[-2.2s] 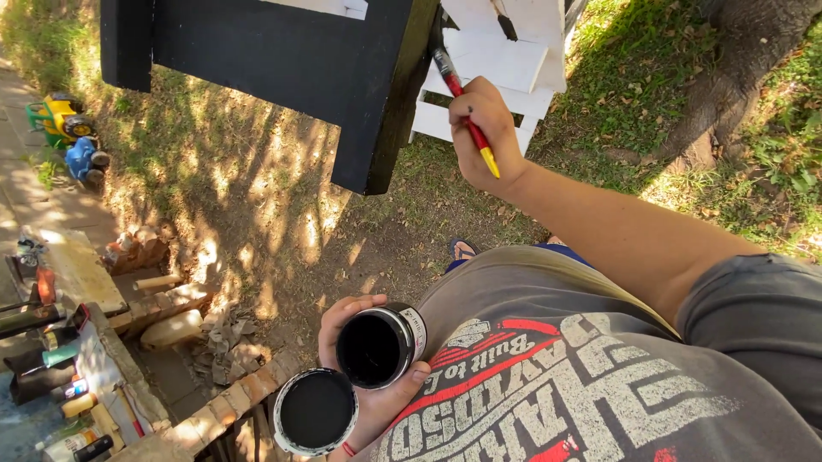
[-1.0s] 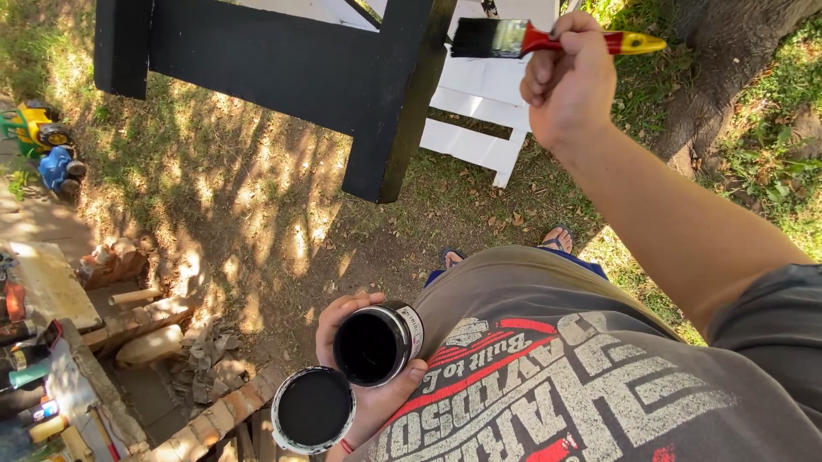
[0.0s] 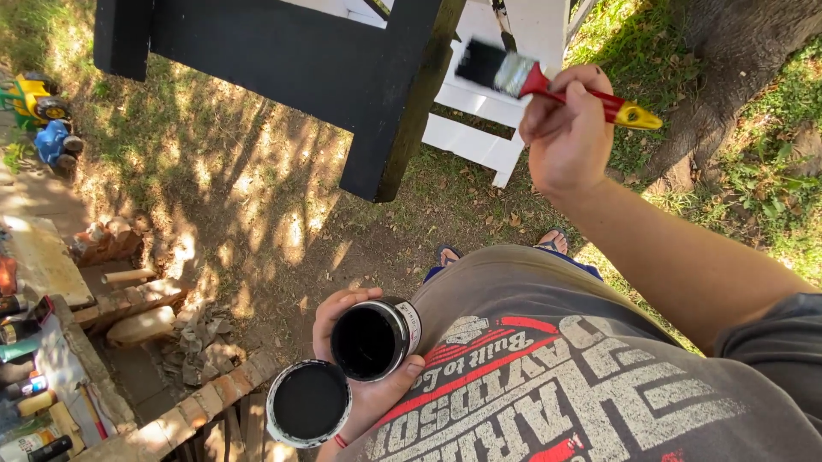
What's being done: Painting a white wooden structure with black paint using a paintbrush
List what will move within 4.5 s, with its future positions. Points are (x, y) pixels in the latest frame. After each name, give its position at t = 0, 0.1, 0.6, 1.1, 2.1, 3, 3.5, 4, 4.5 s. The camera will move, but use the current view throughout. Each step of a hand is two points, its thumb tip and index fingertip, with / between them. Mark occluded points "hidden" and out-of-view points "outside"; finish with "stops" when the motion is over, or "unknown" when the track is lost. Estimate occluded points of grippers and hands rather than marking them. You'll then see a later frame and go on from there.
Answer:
paintbrush with red and yellow handle: (552, 87) (517, 102) (514, 122) (519, 109) (501, 30) (514, 117) (505, 187) (665, 177) (571, 224)
black paint can with attached white-rimmed lid: (371, 339) (373, 341) (380, 333) (379, 333) (368, 344) (383, 356) (384, 354) (414, 326) (386, 292)
left hand: (416, 363)/(354, 299) (420, 364)/(356, 301) (426, 358)/(362, 296) (425, 355)/(365, 295) (415, 366)/(356, 307) (427, 379)/(366, 316) (431, 378)/(371, 308) (460, 351)/(412, 283) (420, 328)/(371, 249)
right hand: (569, 86)/(559, 90) (524, 104)/(512, 113) (515, 121)/(506, 128) (524, 111)/(510, 115) outside/(483, 41) (508, 113)/(496, 118) (508, 182)/(497, 189) (668, 186)/(646, 162) unknown

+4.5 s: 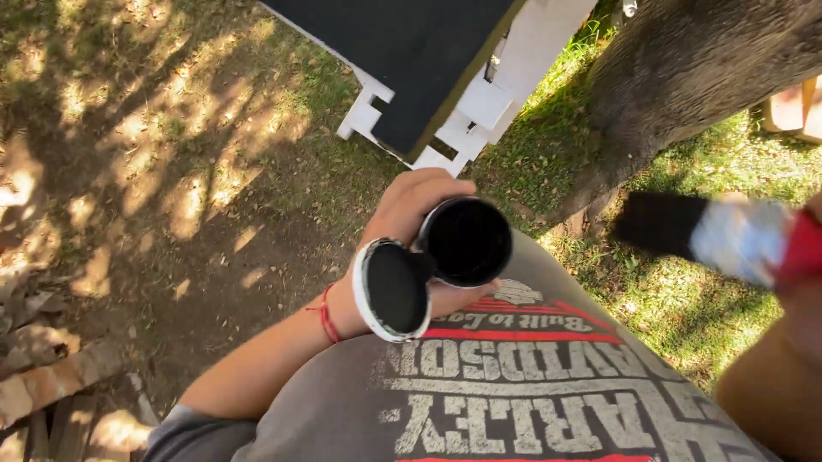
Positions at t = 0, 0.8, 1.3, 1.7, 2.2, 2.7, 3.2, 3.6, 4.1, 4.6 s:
paintbrush with red and yellow handle: (631, 211) (479, 262) (718, 93) outside outside outside outside (627, 2) outside outside
black paint can with attached white-rimmed lid: (465, 241) (361, 213) (496, 153) (551, 140) (498, 168) (488, 164) (486, 172) (486, 174) (482, 181) (483, 185)
left hand: (489, 285)/(466, 192) (361, 260)/(369, 153) (524, 193)/(493, 92) (582, 189)/(551, 79) (526, 214)/(503, 108) (515, 210)/(490, 107) (512, 217)/(488, 117) (512, 218)/(486, 118) (513, 221)/(485, 124) (518, 229)/(486, 127)

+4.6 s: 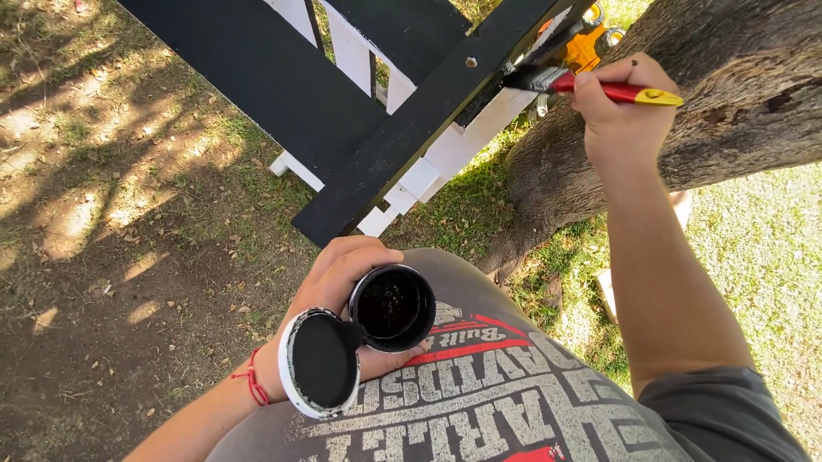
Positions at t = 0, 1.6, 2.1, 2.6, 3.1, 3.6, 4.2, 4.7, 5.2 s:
paintbrush with red and yellow handle: (588, 86) (554, 40) (575, 51) (568, 44) (591, 44) (579, 76) (628, 99) (568, 96) (594, 86)
black paint can with attached white-rimmed lid: (392, 308) (395, 320) (413, 318) (410, 321) (406, 316) (409, 317) (401, 313) (415, 309) (408, 309)
left hand: (419, 351)/(399, 258) (431, 356)/(402, 269) (450, 354)/(422, 270) (445, 358)/(419, 273) (440, 353)/(414, 269) (442, 352)/(418, 267) (438, 352)/(410, 266) (447, 348)/(423, 262) (442, 347)/(417, 261)
right hand: (574, 90)/(580, 89) outside (590, 10)/(593, 34) (584, 9)/(590, 24) (585, 35)/(590, 58) (580, 66)/(582, 75) (619, 87)/(625, 99) (561, 98)/(558, 113) (591, 85)/(595, 89)

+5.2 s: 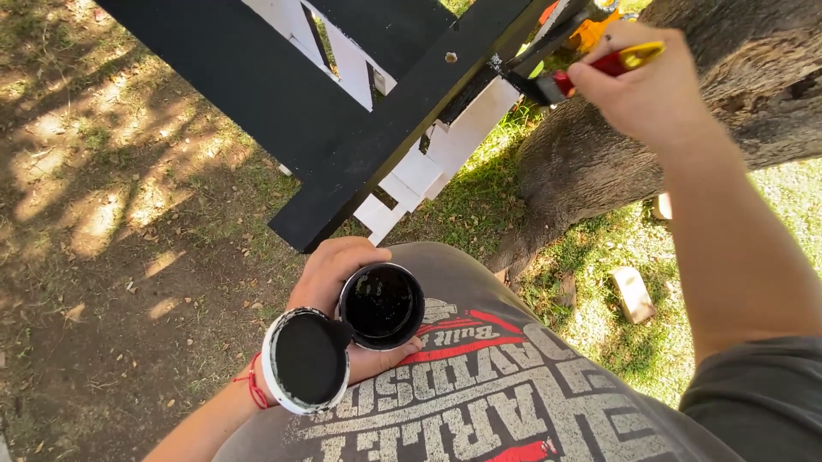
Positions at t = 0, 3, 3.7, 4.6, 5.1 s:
paintbrush with red and yellow handle: (584, 74) (458, 336) (533, 327) (619, 80) (578, 53)
black paint can with attached white-rimmed lid: (381, 305) (397, 277) (402, 278) (387, 283) (373, 292)
left hand: (416, 344)/(390, 257) (417, 318)/(386, 227) (430, 312)/(388, 227) (427, 317)/(387, 236) (414, 319)/(370, 242)
right hand: (581, 73)/(585, 78) (487, 405)/(467, 400) (606, 425)/(563, 408) (638, 73)/(637, 80) (600, 38)/(592, 48)

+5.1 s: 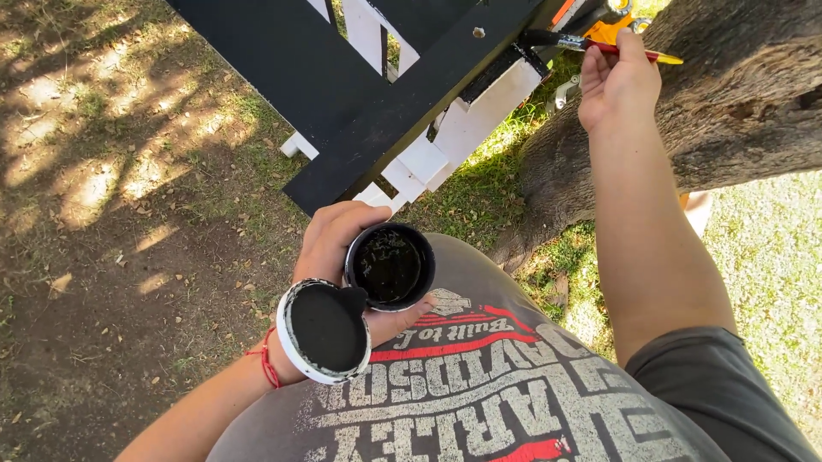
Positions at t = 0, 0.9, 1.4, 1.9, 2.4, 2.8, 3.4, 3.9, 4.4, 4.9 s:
paintbrush with red and yellow handle: (601, 46) (596, 51) (612, 25) (574, 22) (563, 37) (585, 44) (578, 54) (595, 48) (662, 14) (633, 35)
black paint can with attached white-rimmed lid: (389, 267) (379, 262) (440, 257) (559, 263) (557, 265) (462, 268) (413, 281) (456, 259) (561, 174) (563, 176)
left hand: (428, 298)/(390, 216) (420, 294)/(375, 212) (479, 289)/(440, 206) (596, 283)/(547, 219) (598, 285)/(544, 225) (510, 292)/(457, 225) (453, 315)/(413, 233) (502, 284)/(453, 212) (602, 196)/(552, 133) (602, 192)/(551, 135)
right hand: (625, 32)/(615, 42) (624, 22)/(626, 31) outside/(639, 0) outside outside/(573, 36) outside/(590, 26) (636, 56)/(633, 68) outside/(610, 24) (640, 13)/(642, 12) (622, 27)/(630, 21)

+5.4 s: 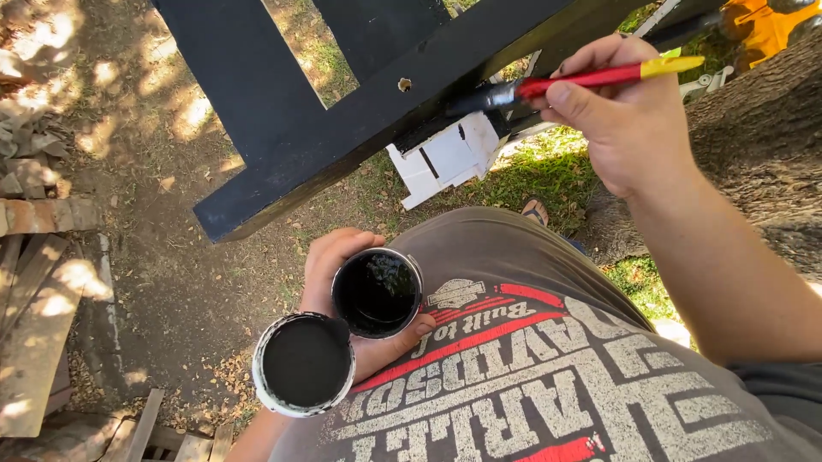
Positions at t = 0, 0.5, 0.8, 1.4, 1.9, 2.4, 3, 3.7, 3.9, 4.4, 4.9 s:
paintbrush with red and yellow handle: (572, 83) (618, 116) (604, 76) (605, 61) (579, 35) (557, 99) (566, 110) (578, 130) (561, 138) (595, 76) (529, 121)
black paint can with attached white-rimmed lid: (376, 291) (367, 289) (366, 289) (362, 290) (353, 294) (342, 293) (335, 291) (334, 294) stops
left hand: (429, 318)/(374, 244) (421, 318)/(364, 242) (419, 316)/(366, 242) (415, 316)/(360, 243) (406, 317)/(349, 246) (391, 321)/(334, 247) (383, 322)/(325, 244) (380, 325)/(325, 246) stops
right hand: (551, 85)/(570, 69) (589, 135)/(599, 117) (599, 90)/(613, 66) (595, 74)/(609, 37) (556, 39)/(573, 29) (546, 93)/(560, 98) (560, 104)/(580, 101) (561, 121)/(584, 121) (550, 136)/(565, 130) (586, 70)/(610, 56) (519, 112)/(536, 104)

